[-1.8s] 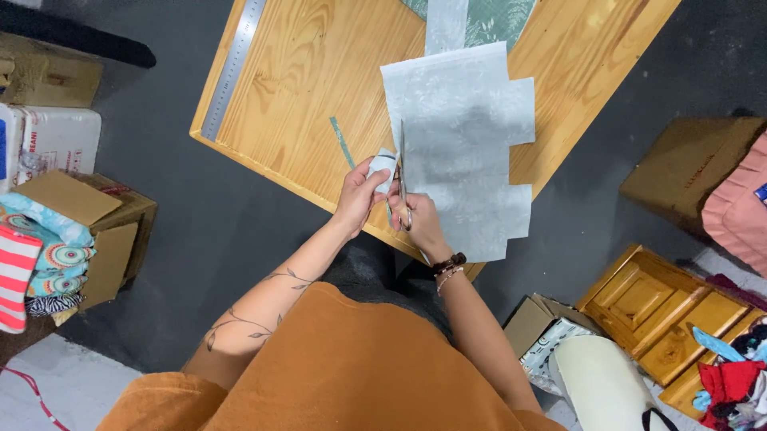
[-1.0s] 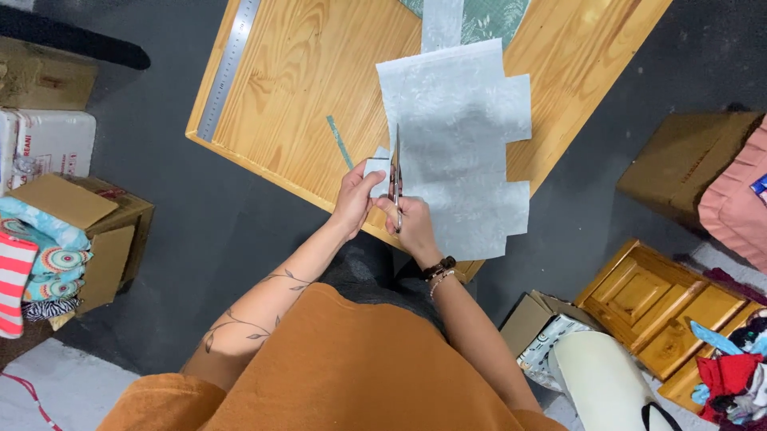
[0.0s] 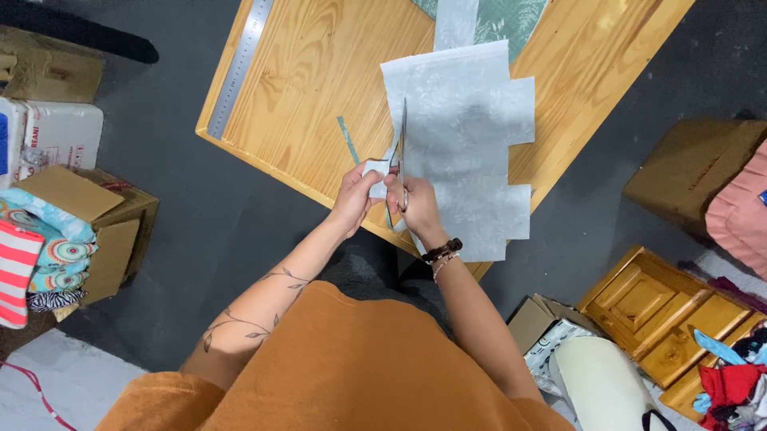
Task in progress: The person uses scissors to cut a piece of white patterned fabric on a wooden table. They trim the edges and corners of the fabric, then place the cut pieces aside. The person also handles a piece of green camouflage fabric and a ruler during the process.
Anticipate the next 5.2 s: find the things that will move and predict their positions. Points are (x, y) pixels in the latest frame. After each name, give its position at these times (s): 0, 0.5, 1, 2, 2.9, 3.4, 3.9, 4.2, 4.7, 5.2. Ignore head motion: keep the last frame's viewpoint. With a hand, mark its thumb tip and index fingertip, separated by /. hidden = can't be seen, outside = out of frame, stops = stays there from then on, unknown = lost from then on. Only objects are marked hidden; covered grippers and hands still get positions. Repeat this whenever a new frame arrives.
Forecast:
metal scissors: (400, 162) (399, 162) (398, 146) (392, 139) (396, 159) (396, 148) (389, 142) (385, 145) (382, 138) (373, 150)
notched leaf-print fabric panel: (463, 148) (463, 148) (461, 149) (458, 149) (456, 150) (455, 147) (451, 147) (447, 146) (446, 146) (441, 149)
small white fabric offcut: (376, 177) (376, 176) (370, 182) (359, 188) (370, 178) stops
left hand: (384, 174)/(388, 168) (383, 175)/(387, 174) (377, 177)/(379, 176) (370, 186)/(375, 182) (391, 89)/(388, 89) (383, 88)/(382, 89) (374, 95)/(373, 97) (371, 96)/(370, 97) (364, 103)/(364, 104) (348, 101)/(350, 101)
right hand: (383, 169)/(388, 209) (377, 172)/(389, 207) (384, 157)/(386, 195) (374, 149)/(380, 189) (372, 176)/(386, 210) (374, 168)/(383, 201) (365, 160)/(379, 193) (358, 166)/(377, 197) (362, 154)/(374, 191) (354, 172)/(379, 197)

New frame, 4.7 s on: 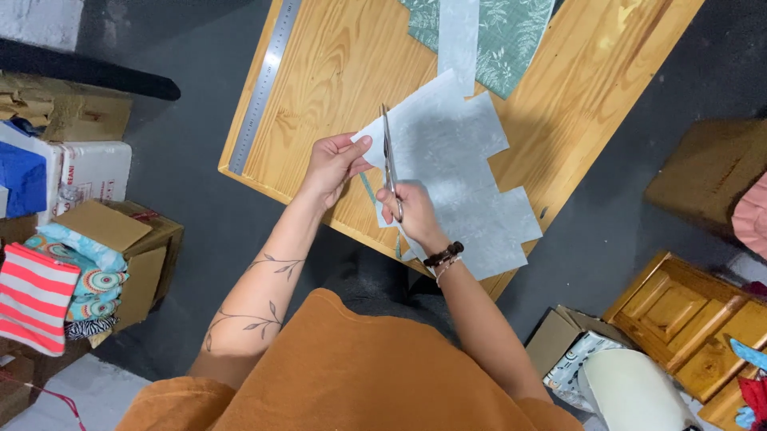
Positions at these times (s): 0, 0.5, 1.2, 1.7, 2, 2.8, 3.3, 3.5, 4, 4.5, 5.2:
metal scissors: (391, 168) (383, 180) (507, 207) outside (622, 94) (474, 225) (472, 223) (471, 224) (471, 227) (469, 231) (452, 219)
notched leaf-print fabric panel: (453, 171) (448, 174) (429, 173) (540, 110) (523, 127) (515, 126) (513, 127) (512, 127) (513, 129) (506, 132) (501, 141)
white fabric corner offcut: hidden (352, 149) (359, 150) (429, 230) (451, 243) stops
left hand: (373, 137)/(372, 137) (357, 136)/(359, 135) (348, 131)/(354, 129) (412, 202)/(420, 198) (445, 220)/(440, 216) (451, 197)/(430, 195) (449, 201)/(433, 196) (448, 203)/(434, 197) (449, 203)/(435, 198) (446, 205)/(433, 200) (440, 214)/(428, 207)
right hand: (373, 184)/(386, 217) (366, 202)/(391, 224) (495, 236)/(509, 233) (668, 24)/(728, 40) (540, 219)/(535, 210) (472, 250)/(492, 264) (469, 249)/(491, 262) (468, 250)/(492, 263) (465, 257)/(493, 269) (462, 261)/(492, 271) (448, 244)/(473, 261)

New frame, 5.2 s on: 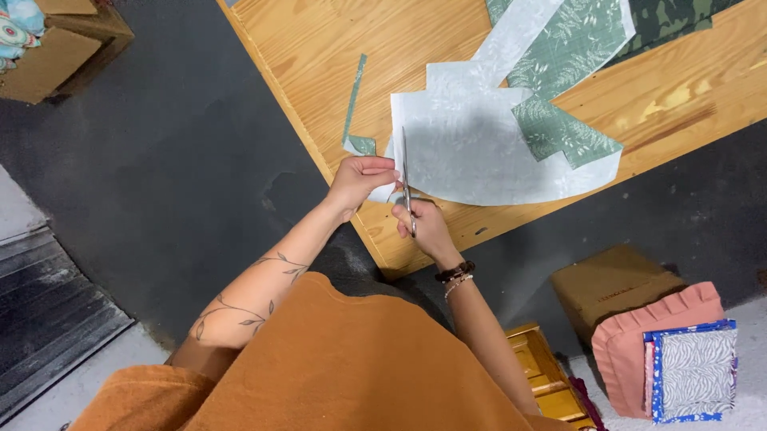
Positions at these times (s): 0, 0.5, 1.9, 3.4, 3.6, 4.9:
metal scissors: (406, 186) (404, 188) (397, 176) (390, 164) (389, 164) (385, 159)
notched leaf-print fabric panel: (491, 144) (491, 143) (485, 146) (479, 145) (478, 145) (472, 146)
left hand: (398, 175)/(393, 163) (396, 177)/(391, 163) (392, 185)/(389, 173) (386, 195)/(385, 180) stops
right hand: (388, 204)/(400, 232) (384, 210)/(401, 237) (381, 196)/(399, 223) (377, 182)/(389, 206) (377, 184)/(393, 211) (371, 181)/(393, 205)

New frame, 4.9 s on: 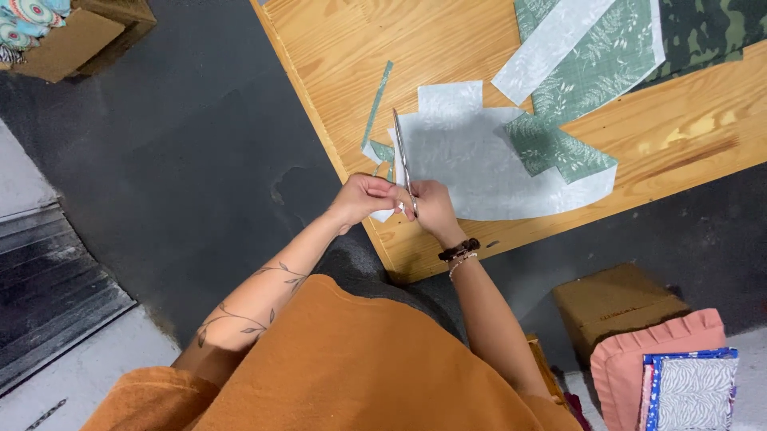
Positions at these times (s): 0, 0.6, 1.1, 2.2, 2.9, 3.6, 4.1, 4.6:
metal scissors: (405, 168) (487, 153) (482, 161) (486, 176) stops
left hand: (399, 205)/(400, 192) (365, 156)/(357, 124) (358, 137)/(376, 139) (667, 349)/(689, 358) (631, 119)/(645, 123) (681, 50)/(682, 50) (755, 139)/(744, 139) (516, 195)/(496, 193)
right hand: (388, 187)/(408, 213) (478, 183)/(502, 183) (484, 200)/(500, 187) (694, 416)/(696, 388) outside outside outside (605, 197)/(578, 161)

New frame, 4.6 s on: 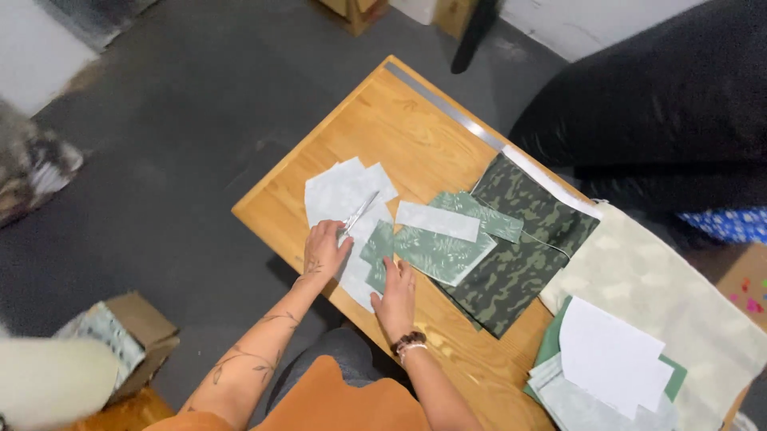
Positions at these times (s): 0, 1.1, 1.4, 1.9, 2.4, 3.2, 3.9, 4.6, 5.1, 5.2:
metal scissors: (357, 217) (397, 197) (416, 230) (398, 236) (305, 157) (383, 211) (367, 215) (368, 192) (353, 201) (354, 201)
second notched leaf-print fabric panel: (443, 245) (489, 274) (495, 264) (423, 270) (367, 240) (367, 232) stops
pale rectangular fabric strip: (437, 221) (437, 221) (437, 221) (437, 221) (437, 221) (488, 233) (400, 240) (389, 238) (381, 237) (381, 237)
green-and-white rectangular fabric strip: (495, 223) (495, 223) (495, 223) (495, 223) (495, 223) (495, 223) (495, 223) (390, 236) (381, 237) (381, 237)
left hand: (350, 239)/(345, 227) (403, 218)/(397, 215) (456, 234)/(460, 228) (423, 250)/(422, 244) (323, 171)/(318, 168) (394, 221)/(392, 223) (372, 237)/(369, 224) (385, 203)/(386, 204) (364, 223)/(358, 217) (366, 227)/(359, 218)
right hand: (374, 294)/(388, 260) (516, 281)/(523, 286) (509, 260)/(534, 259) (413, 250)/(430, 253) (425, 279)/(435, 283) (487, 230)/(489, 235) (436, 256)/(447, 268) (396, 232)/(398, 235) (392, 241)/(398, 253) (391, 240)/(398, 252)

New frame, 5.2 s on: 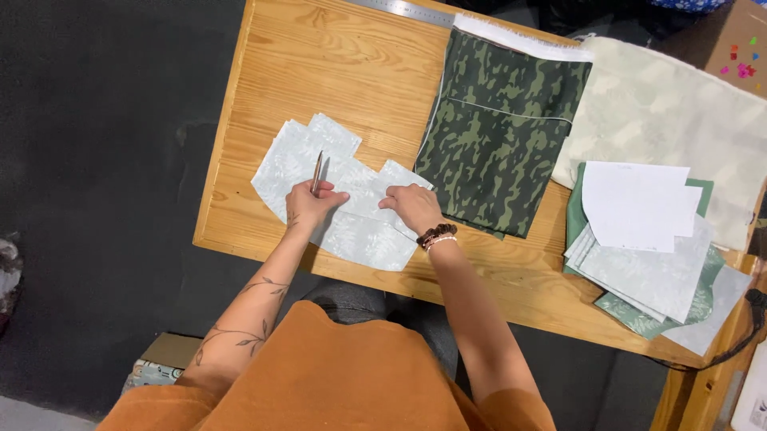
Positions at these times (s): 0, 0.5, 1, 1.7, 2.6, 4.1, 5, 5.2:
metal scissors: (316, 177) (332, 180) (415, 252) outside outside outside hidden hidden
pale rectangular fabric strip: (364, 199) (366, 197) (404, 244) outside outside (678, 407) (433, 267) (439, 282)
green-and-white rectangular fabric strip: (364, 196) (372, 196) (456, 274) outside outside outside (505, 303) (461, 316)
left hand: (345, 197)/(332, 190) (352, 203)/(337, 199) (392, 247)/(391, 250) outside/(689, 429) outside/(676, 427) (688, 428)/(678, 411) (418, 251)/(401, 229) (403, 239)/(428, 241)
right hand: (378, 200)/(390, 207) (376, 201)/(386, 205) (402, 271)/(417, 217) outside outside outside (511, 273)/(512, 265) (449, 280)/(445, 273)

